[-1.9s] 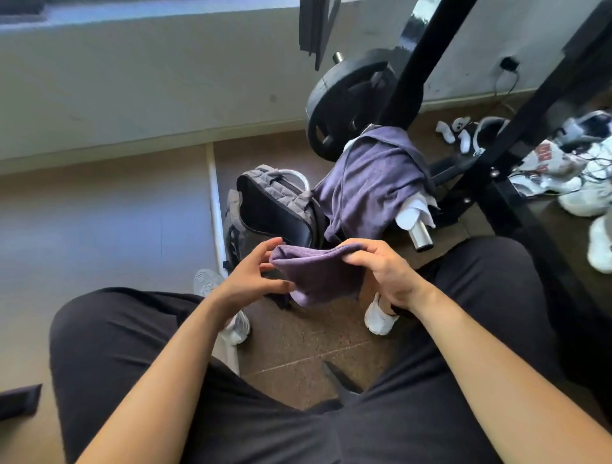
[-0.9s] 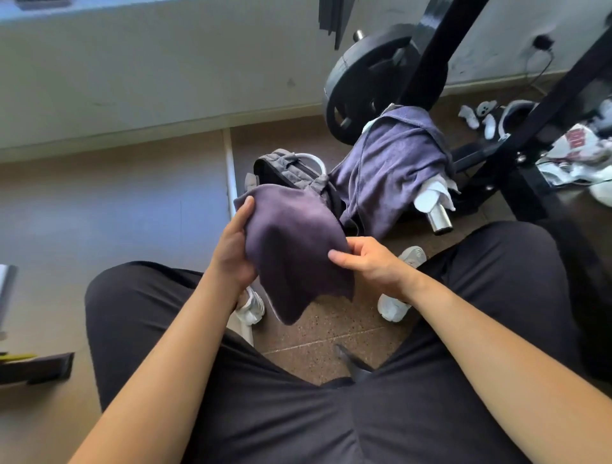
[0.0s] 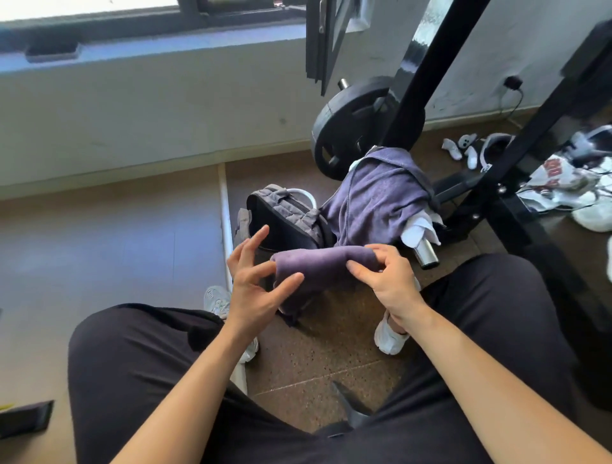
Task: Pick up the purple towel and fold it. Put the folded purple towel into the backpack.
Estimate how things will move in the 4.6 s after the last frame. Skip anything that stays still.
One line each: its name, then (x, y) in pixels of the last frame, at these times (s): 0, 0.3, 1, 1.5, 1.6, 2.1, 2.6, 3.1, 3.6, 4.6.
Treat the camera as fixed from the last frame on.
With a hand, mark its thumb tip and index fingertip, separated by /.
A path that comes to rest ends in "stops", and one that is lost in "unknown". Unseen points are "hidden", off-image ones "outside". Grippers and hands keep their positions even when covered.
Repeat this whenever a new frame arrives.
purple towel: (320, 271) (323, 285) (317, 271) (313, 275) (313, 278) (303, 288) (301, 308) (316, 307) (286, 229) (281, 260)
gray backpack: (282, 228) (282, 228) (282, 228) (282, 228) (282, 228) (282, 228) (282, 228) (282, 228) (232, 220) (264, 216)
left hand: (300, 274)/(296, 275) (301, 274)/(296, 250) (297, 279)/(281, 250) (283, 275)/(282, 268) (268, 270)/(276, 276) (283, 276)/(281, 254) (288, 282)/(292, 258) (283, 268)/(287, 251) (265, 252)/(255, 256) (259, 265)/(258, 259)
right hand: (348, 264)/(356, 252) (353, 252)/(344, 248) (348, 275)/(347, 248) (357, 266)/(353, 262) (366, 268)/(352, 271) (353, 301)/(346, 303) (313, 337)/(294, 307) (323, 322)/(308, 304) (290, 249)/(283, 231) (287, 269)/(290, 269)

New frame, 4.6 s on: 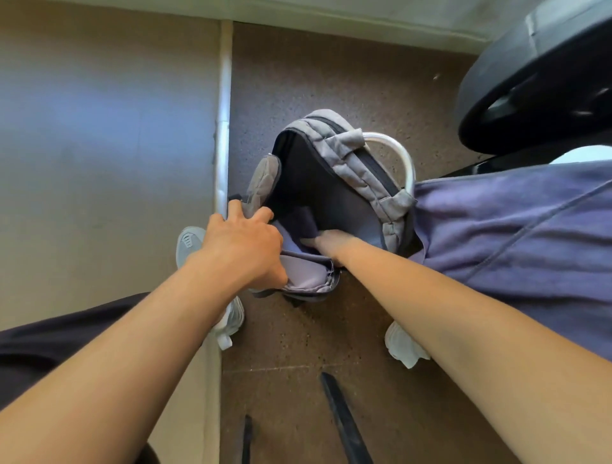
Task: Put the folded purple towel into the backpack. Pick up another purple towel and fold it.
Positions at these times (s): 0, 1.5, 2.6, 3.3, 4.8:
purple towel: (521, 244) (554, 238) outside outside (456, 409)
left hand: (280, 269)/(276, 248) (572, 259)/(557, 267) unknown
right hand: (306, 246)/(308, 240) outside outside outside outside

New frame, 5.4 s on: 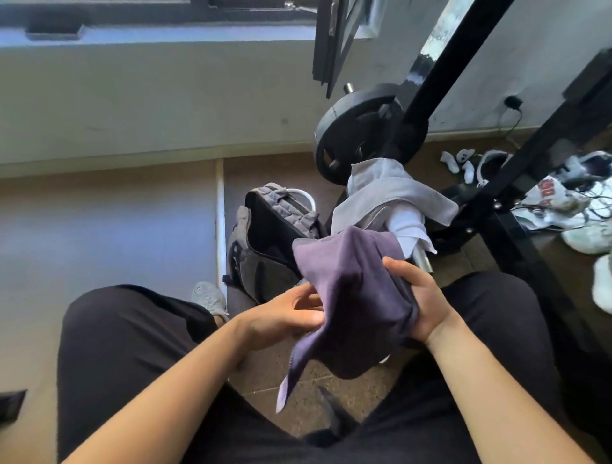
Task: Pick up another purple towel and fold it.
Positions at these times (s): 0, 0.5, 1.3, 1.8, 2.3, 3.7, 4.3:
purple towel: (354, 299) (328, 290) (282, 269) (299, 270) (295, 266) (297, 306) (324, 286)
left hand: (331, 320)/(343, 292) (277, 256)/(279, 257) (186, 230)/(188, 226) (201, 236)/(197, 249) (198, 237)/(201, 233) (307, 280)/(311, 282) (293, 281)/(290, 283)
right hand: (380, 266)/(353, 266) (371, 251)/(364, 265) (371, 243)/(372, 241) (385, 234)/(387, 231) (390, 225)/(390, 224) (310, 293)/(315, 266) (345, 267)/(342, 256)

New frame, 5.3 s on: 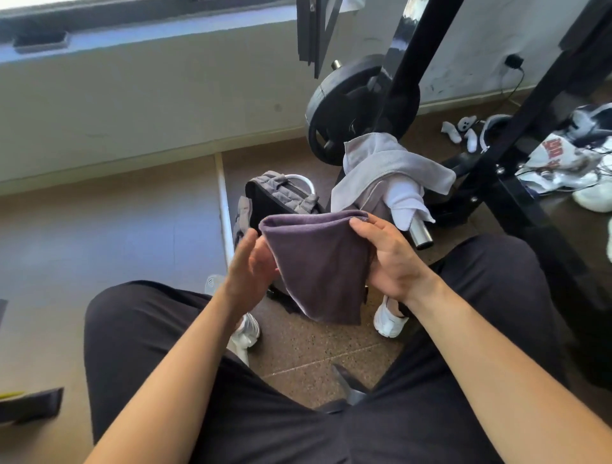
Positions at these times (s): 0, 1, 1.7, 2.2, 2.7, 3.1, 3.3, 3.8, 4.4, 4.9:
purple towel: (320, 265) (295, 268) (314, 265) (316, 253) (318, 248) (313, 256) (309, 268) (313, 281) (301, 282) (313, 233)
gray backpack: (274, 206) (274, 206) (274, 206) (274, 206) (274, 206) (274, 206) (274, 206) (274, 206) (274, 206) (258, 214)
left hand: (267, 227)/(303, 235) (281, 252)/(295, 237) (276, 229)/(282, 240) (287, 265)/(278, 229) (296, 265)/(295, 238) (282, 254)/(279, 251) (281, 244)/(276, 260) (300, 281)/(288, 263) (286, 269)/(286, 242) (267, 226)/(265, 235)
right hand: (346, 222)/(330, 221) (328, 248)/(318, 252) (345, 222)/(346, 246) (338, 254)/(340, 224) (347, 247)/(339, 222) (343, 254)/(332, 233) (353, 264)/(328, 254) (314, 297)/(303, 247) (316, 295)/(295, 290) (319, 250)/(307, 245)

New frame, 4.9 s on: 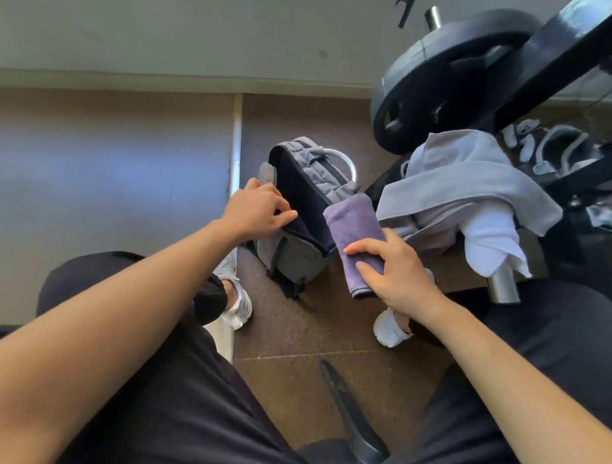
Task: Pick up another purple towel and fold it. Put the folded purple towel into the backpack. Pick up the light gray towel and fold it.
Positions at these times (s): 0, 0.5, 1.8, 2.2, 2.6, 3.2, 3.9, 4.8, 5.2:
purple towel: (356, 241) (285, 191) (295, 222) hidden hidden hidden hidden hidden hidden
light gray towel: (457, 187) (457, 187) (457, 187) (457, 187) (457, 187) (446, 198) (339, 246) (348, 291) (364, 306)
gray backpack: (301, 212) (272, 171) (283, 152) (316, 139) hidden hidden hidden hidden hidden
left hand: (295, 213)/(289, 221) (284, 242)/(267, 222) (289, 232)/(281, 220) (325, 212)/(320, 209) (375, 220)/(380, 202) (438, 201)/(411, 212) (357, 216)/(357, 193) (301, 267)/(308, 289) (352, 357)/(350, 324)
right hand: (359, 264)/(345, 254) (293, 211)/(283, 201) (303, 238)/(297, 215) (335, 245)/(321, 229) (476, 211)/(518, 171) (492, 209)/(513, 205) (434, 250)/(463, 208) (411, 277)/(397, 289) (431, 247)/(388, 241)

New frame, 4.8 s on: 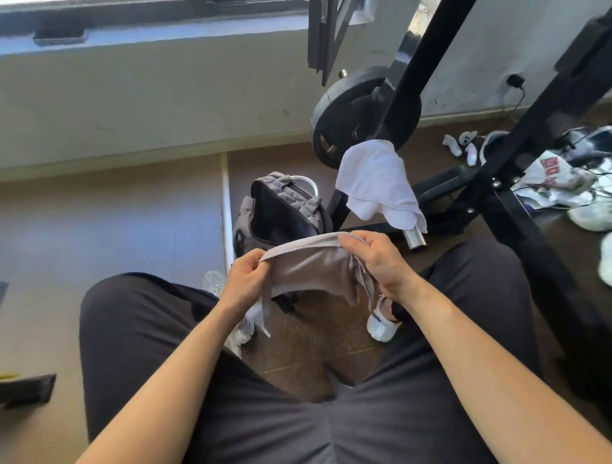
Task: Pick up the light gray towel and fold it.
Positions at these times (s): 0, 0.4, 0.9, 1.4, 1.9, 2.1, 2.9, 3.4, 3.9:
light gray towel: (311, 268) (322, 275) (278, 276) (294, 281) (299, 272) (304, 283) (282, 254) (287, 264) (291, 254)
left hand: (270, 252)/(278, 268) (311, 305)/(312, 288) (274, 250)/(283, 245) (271, 254)/(281, 248) (258, 251)/(261, 253) (261, 258)/(254, 243) (192, 224)/(190, 233) (189, 226)/(183, 243) (211, 234)/(205, 226)
right hand: (336, 235)/(339, 253) (344, 212)/(324, 219) (322, 253)/(322, 277) (331, 237)/(325, 253) (338, 261)/(339, 260) (347, 243)/(348, 254) (347, 227)/(343, 225) (347, 229)/(343, 228) (362, 220)/(366, 212)

